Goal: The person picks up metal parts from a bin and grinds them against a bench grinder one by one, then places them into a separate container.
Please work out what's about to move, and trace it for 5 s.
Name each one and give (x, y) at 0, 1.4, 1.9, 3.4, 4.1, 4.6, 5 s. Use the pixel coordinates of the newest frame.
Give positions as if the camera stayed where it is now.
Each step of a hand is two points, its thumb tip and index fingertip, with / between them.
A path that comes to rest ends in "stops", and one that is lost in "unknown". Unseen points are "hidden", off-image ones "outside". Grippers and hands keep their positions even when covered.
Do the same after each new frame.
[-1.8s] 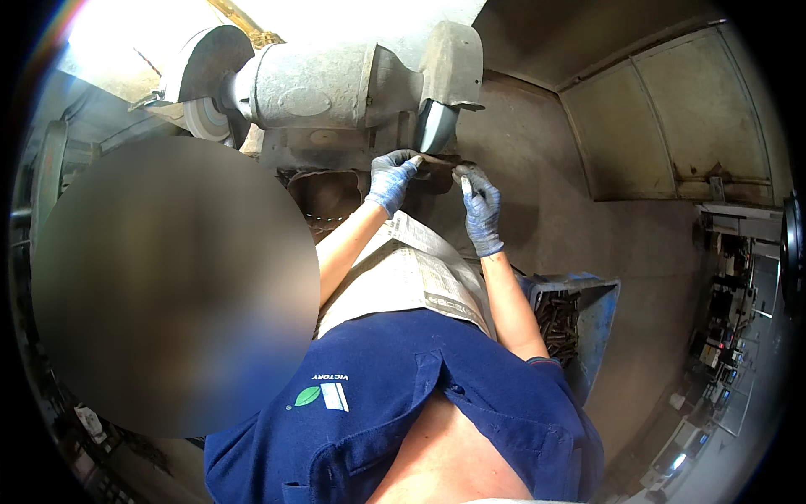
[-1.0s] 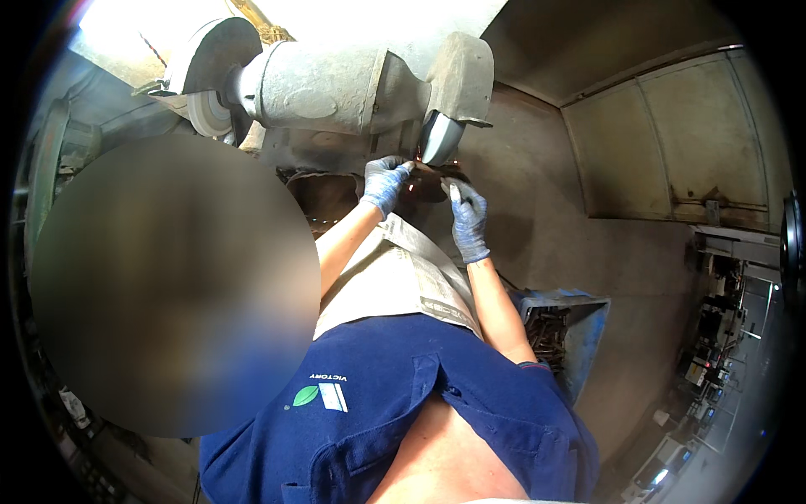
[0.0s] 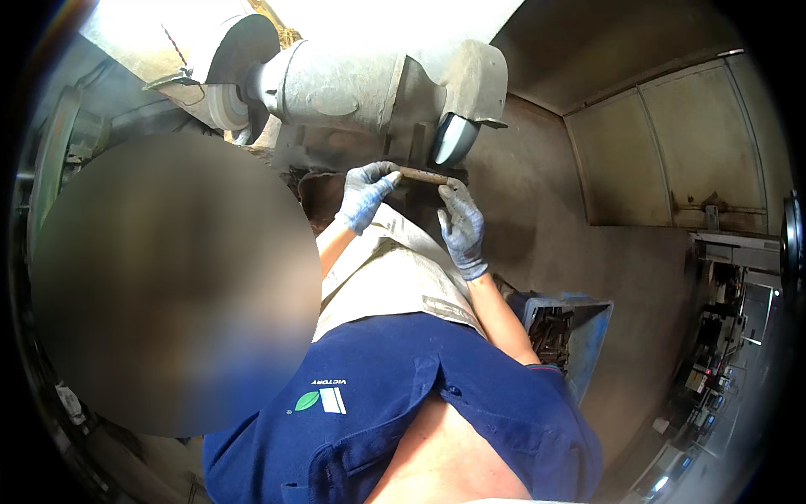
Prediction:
brown perforated metal tube: (423, 176) (529, 319) hidden hidden hidden hidden hidden
brown perforated metal tube: hidden hidden hidden (218, 374) (361, 243) (406, 235) (411, 227)
left hand: (395, 176)/(398, 172) (346, 208)/(348, 208) (297, 255)/(295, 247) (215, 375)/(217, 372) (347, 247)/(360, 239) (382, 227)/(385, 223) (387, 223)/(390, 222)
right hand: (441, 207)/(441, 188) (506, 306)/(519, 305) (430, 260)/(425, 257) (401, 249)/(397, 253) (379, 285)/(377, 257) (413, 267)/(419, 248) (414, 261)/(425, 241)

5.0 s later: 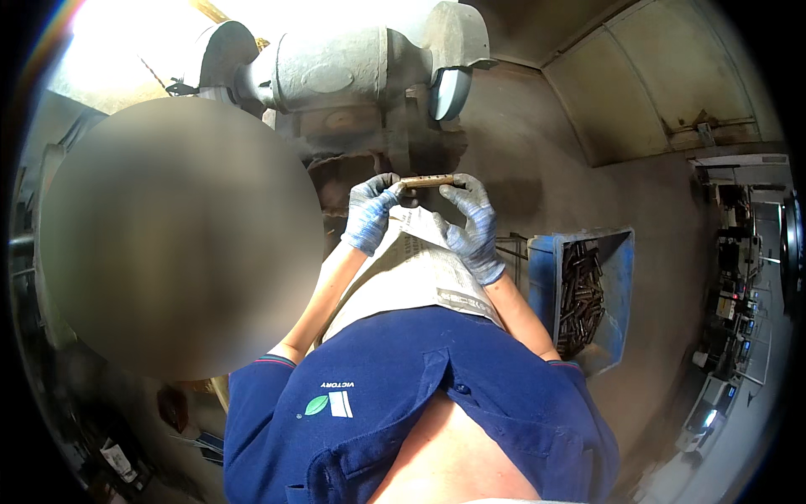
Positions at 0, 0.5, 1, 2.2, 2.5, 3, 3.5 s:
brown perforated metal tube: (427, 181) (440, 157) (447, 133) (439, 132) (435, 132) (422, 128) (449, 149)
left hand: (403, 184)/(405, 183) (415, 161)/(417, 157) (427, 134)/(430, 134) (423, 129)/(426, 129) (418, 127)/(420, 128) (401, 130)/(403, 129) (412, 153)/(414, 150)
right hand: (438, 213)/(444, 190) (460, 182)/(457, 167) (465, 153)/(465, 141) (461, 143)/(455, 139) (457, 141)/(451, 140) (446, 147)/(438, 139) (476, 194)/(480, 159)

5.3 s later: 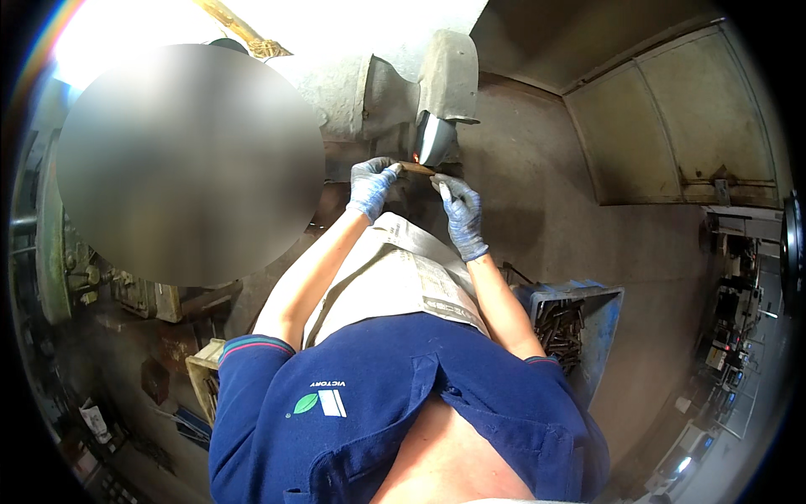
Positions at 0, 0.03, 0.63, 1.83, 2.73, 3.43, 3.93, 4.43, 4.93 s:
brown perforated metal tube: (418, 169) (420, 170) (407, 165) (546, 315) hidden hidden hidden hidden hidden
brown perforated metal tube: hidden hidden hidden hidden hidden hidden hidden (236, 380) (306, 301)
left hand: (399, 165)/(402, 168) (403, 166)/(407, 168) (390, 163)/(392, 164) (368, 242)/(371, 239) (228, 383)/(228, 380) (263, 365)/(262, 365) (261, 361)/(261, 361) (241, 376)/(235, 371) (290, 322)/(274, 295)
right hand: (438, 185)/(436, 180) (443, 186)/(440, 180) (428, 184)/(425, 175) (522, 323)/(532, 319) (389, 265)/(386, 264) (393, 260)/(392, 259) (400, 265)/(398, 261) (408, 264)/(406, 260) (345, 315)/(330, 299)

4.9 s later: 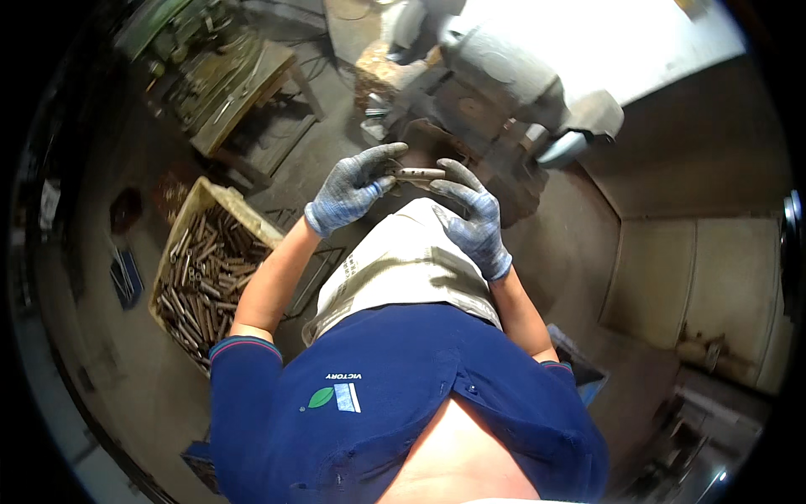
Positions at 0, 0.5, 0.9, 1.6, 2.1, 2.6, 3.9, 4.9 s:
brown perforated metal tube: (419, 174) (474, 184) (488, 202) (510, 190) (530, 180) (538, 180) stops
left hand: (387, 181)/(397, 148) (471, 171)/(484, 164) (499, 190)/(505, 192) (488, 172)/(493, 174) (511, 167)/(514, 167) (526, 168)/(527, 169) (527, 169)/(527, 170) (514, 164)/(520, 161)
right hand: (438, 210)/(439, 187) (455, 238)/(466, 212) (490, 222)/(499, 211) (518, 219)/(522, 207) (540, 206)/(537, 195) (544, 204)/(543, 196) (549, 203)/(542, 196) (532, 212)/(547, 198)

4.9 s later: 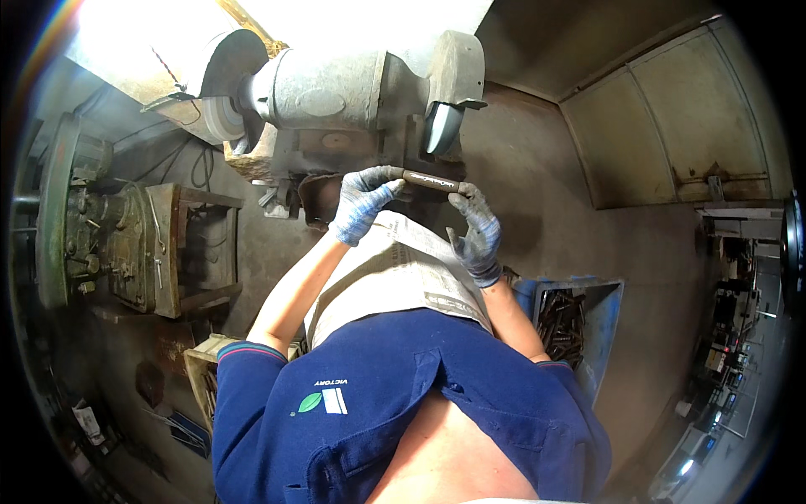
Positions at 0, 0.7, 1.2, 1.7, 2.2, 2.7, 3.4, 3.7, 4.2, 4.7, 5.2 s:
brown perforated metal tube: (429, 181) (441, 162) (422, 158) (418, 174) (429, 189) (431, 169) (426, 160) (415, 156) (427, 186) (440, 199) (444, 183)
left hand: (399, 185)/(405, 174) (422, 157)/(425, 157) (399, 152)/(402, 153) (388, 176)/(392, 169) (395, 192)/(401, 180) (408, 167)/(413, 167) (409, 154)/(412, 155) (394, 150)/(397, 150) (394, 185)/(399, 175) (400, 188)/(410, 187) (414, 179)/(416, 174)
right hand: (444, 224)/(452, 197) (466, 174)/(455, 178) (441, 173)/(433, 179) (436, 207)/(436, 188) (443, 241)/(451, 206) (444, 197)/(451, 180) (444, 176)/(443, 172) (431, 173)/(430, 166) (436, 243)/(446, 204) (449, 267)/(460, 222) (456, 227)/(463, 198)

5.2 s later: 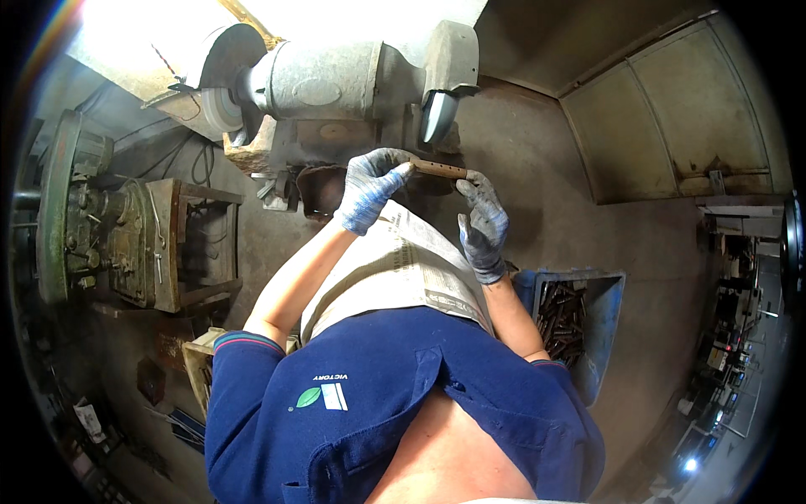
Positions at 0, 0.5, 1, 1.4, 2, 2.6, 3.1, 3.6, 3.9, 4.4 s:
brown perforated metal tube: (440, 169) (437, 152) (418, 149) (435, 155) (417, 151) (546, 245) hidden hidden hidden hidden
left hand: (409, 165)/(412, 161) (417, 149)/(420, 151) (399, 146)/(402, 148) (417, 147)/(420, 151) (396, 148)/(400, 147) (414, 183)/(417, 183) (375, 240)/(377, 241) (252, 318)/(255, 314) (231, 373)/(232, 371) (246, 345)/(246, 345)
right hand: (452, 213)/(459, 184) (454, 175)/(454, 163) (435, 168)/(435, 158) (453, 168)/(451, 162) (432, 180)/(435, 162) (536, 276)/(551, 262) (462, 236)/(460, 229) (383, 251)/(386, 260) (372, 238)/(375, 248) (405, 237)/(407, 245)

